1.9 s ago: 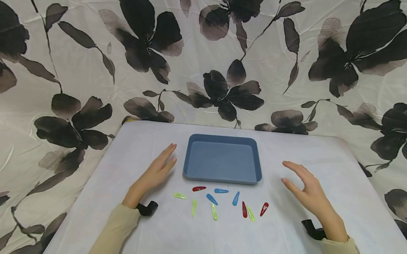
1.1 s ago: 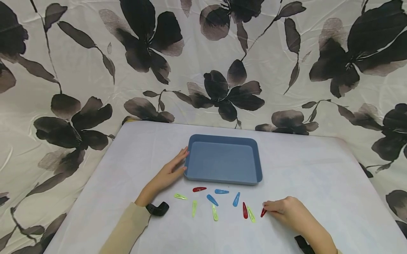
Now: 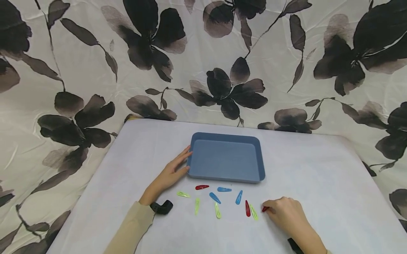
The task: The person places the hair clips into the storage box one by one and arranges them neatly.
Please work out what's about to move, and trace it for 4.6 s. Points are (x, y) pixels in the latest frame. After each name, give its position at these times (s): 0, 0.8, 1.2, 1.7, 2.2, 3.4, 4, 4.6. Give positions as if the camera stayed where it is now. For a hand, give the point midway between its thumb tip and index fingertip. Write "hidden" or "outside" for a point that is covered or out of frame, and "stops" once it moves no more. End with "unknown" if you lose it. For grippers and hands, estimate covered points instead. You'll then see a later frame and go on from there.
red hair clip: (265, 209) (262, 205) (264, 199) (263, 188) (259, 170) (223, 141) (210, 145) (206, 149)
right hand: (259, 207) (256, 205) (258, 200) (257, 189) (253, 170) (218, 139) (206, 143) (202, 146)

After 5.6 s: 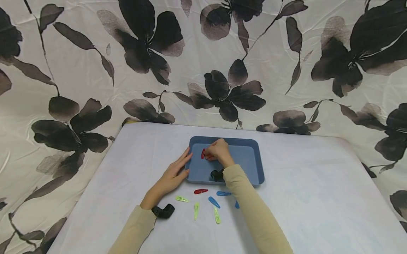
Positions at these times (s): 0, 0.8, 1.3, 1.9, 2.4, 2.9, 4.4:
right hand: (199, 152) (199, 152) (199, 152) (199, 156) (203, 153) (211, 155) (243, 212)

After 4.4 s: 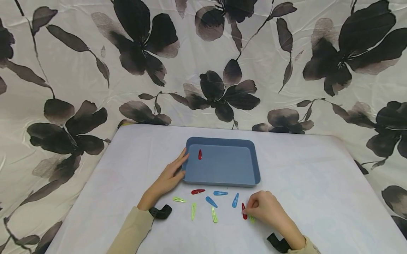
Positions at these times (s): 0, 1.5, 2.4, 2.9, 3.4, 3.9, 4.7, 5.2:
red hair clip: (244, 211) (237, 202) (228, 164) (225, 147) (219, 140) (214, 144) (209, 153) (209, 155)
right hand: (240, 211) (233, 203) (223, 164) (218, 147) (213, 140) (208, 144) (204, 152) (204, 154)

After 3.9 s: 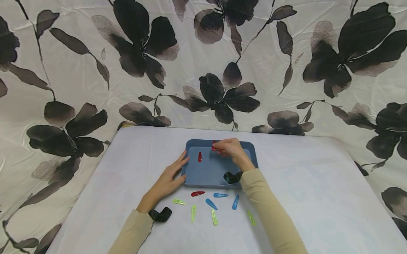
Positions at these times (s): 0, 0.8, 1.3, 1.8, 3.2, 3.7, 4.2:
red hair clip: (214, 146) (209, 155) stops
right hand: (207, 146) (204, 153) (204, 156) (204, 157) (210, 152) (222, 155) (243, 175)

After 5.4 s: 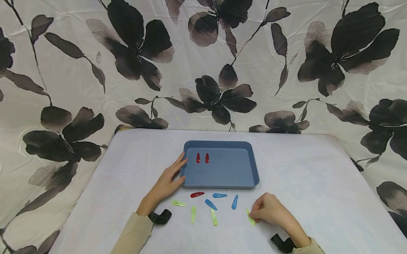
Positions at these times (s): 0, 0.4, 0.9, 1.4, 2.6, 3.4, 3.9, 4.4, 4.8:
lime green hair clip: (251, 217) (250, 216) (247, 204) (242, 182) (222, 144) (217, 154) (216, 157) stops
right hand: (245, 215) (244, 214) (241, 201) (237, 181) (217, 143) (212, 152) (211, 155) (212, 158) (212, 158)

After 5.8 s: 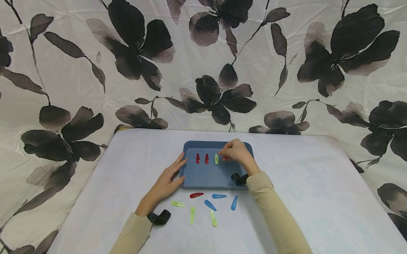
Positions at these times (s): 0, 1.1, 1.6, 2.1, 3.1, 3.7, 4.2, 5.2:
lime green hair clip: (213, 218) (213, 218) (212, 215) hidden hidden hidden (222, 157) (227, 151)
right hand: (214, 153) (205, 202) (209, 222) (209, 220) (209, 207) (215, 182) (218, 159) (222, 153)

